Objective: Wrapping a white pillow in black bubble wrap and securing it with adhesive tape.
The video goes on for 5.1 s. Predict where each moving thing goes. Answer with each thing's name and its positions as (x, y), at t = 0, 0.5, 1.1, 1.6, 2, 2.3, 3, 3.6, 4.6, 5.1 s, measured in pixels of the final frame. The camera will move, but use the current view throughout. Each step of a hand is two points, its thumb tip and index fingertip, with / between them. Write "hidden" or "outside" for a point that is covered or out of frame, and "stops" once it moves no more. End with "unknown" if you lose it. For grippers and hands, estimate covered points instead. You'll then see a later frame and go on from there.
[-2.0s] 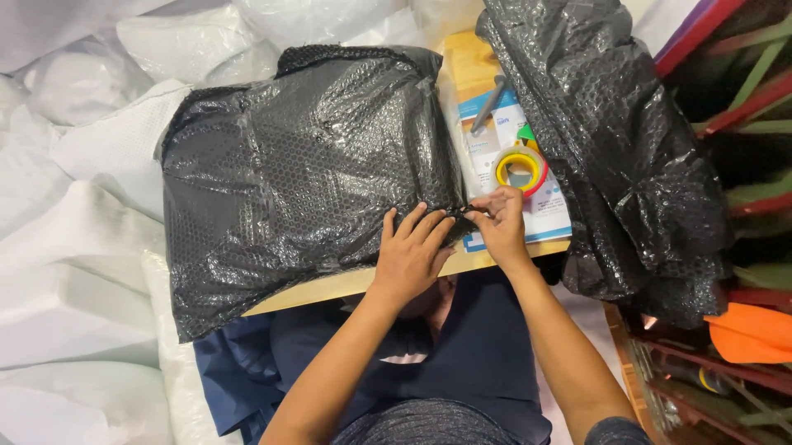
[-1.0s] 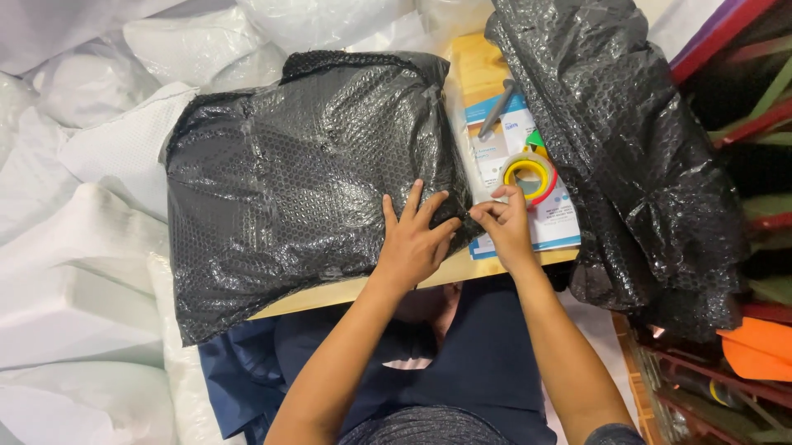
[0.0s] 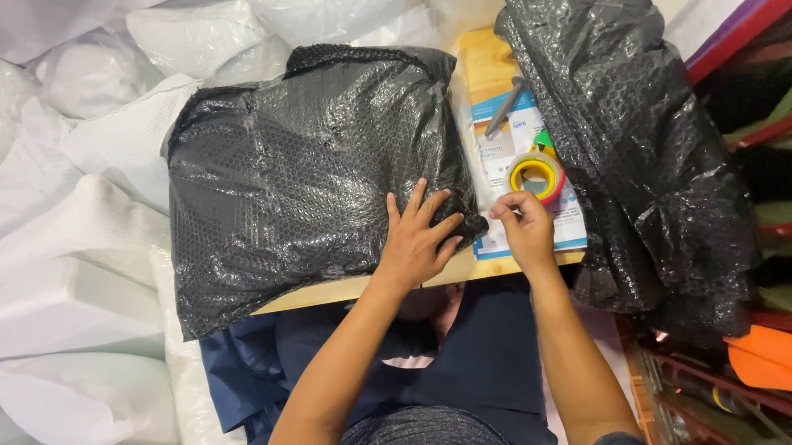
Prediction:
pillow wrapped in black bubble wrap: (318, 180) (314, 179) (312, 178) (309, 175) (308, 175) (309, 173) (306, 173) stops
right hand: (496, 205)/(498, 205) (489, 212)/(485, 203) (483, 212)/(475, 213) (481, 212)/(473, 212) (478, 216)/(471, 191) (472, 210)/(469, 178) (476, 204)/(469, 208) (476, 206)/(472, 198) (480, 204)/(469, 197) (475, 206)/(464, 200)

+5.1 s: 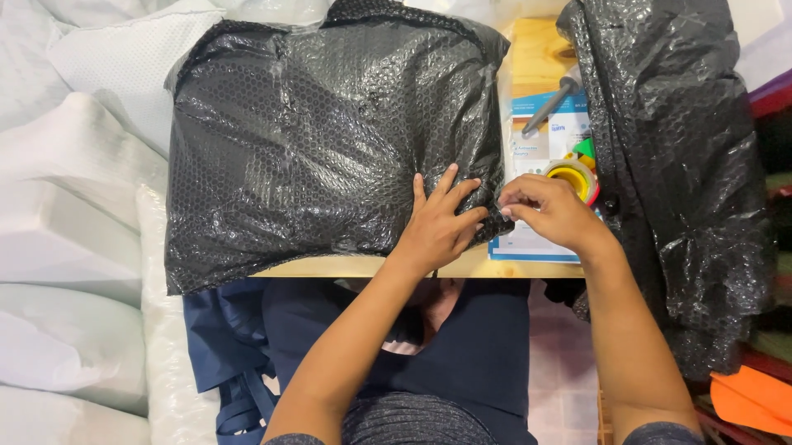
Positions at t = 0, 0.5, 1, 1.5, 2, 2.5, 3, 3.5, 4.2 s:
left hand: (479, 223)/(482, 214) (480, 223)/(482, 213) (480, 222)/(482, 212) (478, 223)/(488, 204) (476, 223)/(484, 202) (478, 224)/(485, 203) (481, 228)/(486, 199) (476, 228)/(495, 193) (475, 232)/(489, 189)
right hand: (511, 207)/(501, 200) (500, 206)/(494, 203) (499, 200)/(493, 196) (495, 202)/(496, 181) (490, 199)/(511, 183) (491, 201)/(489, 198) (487, 227)/(490, 195) stops

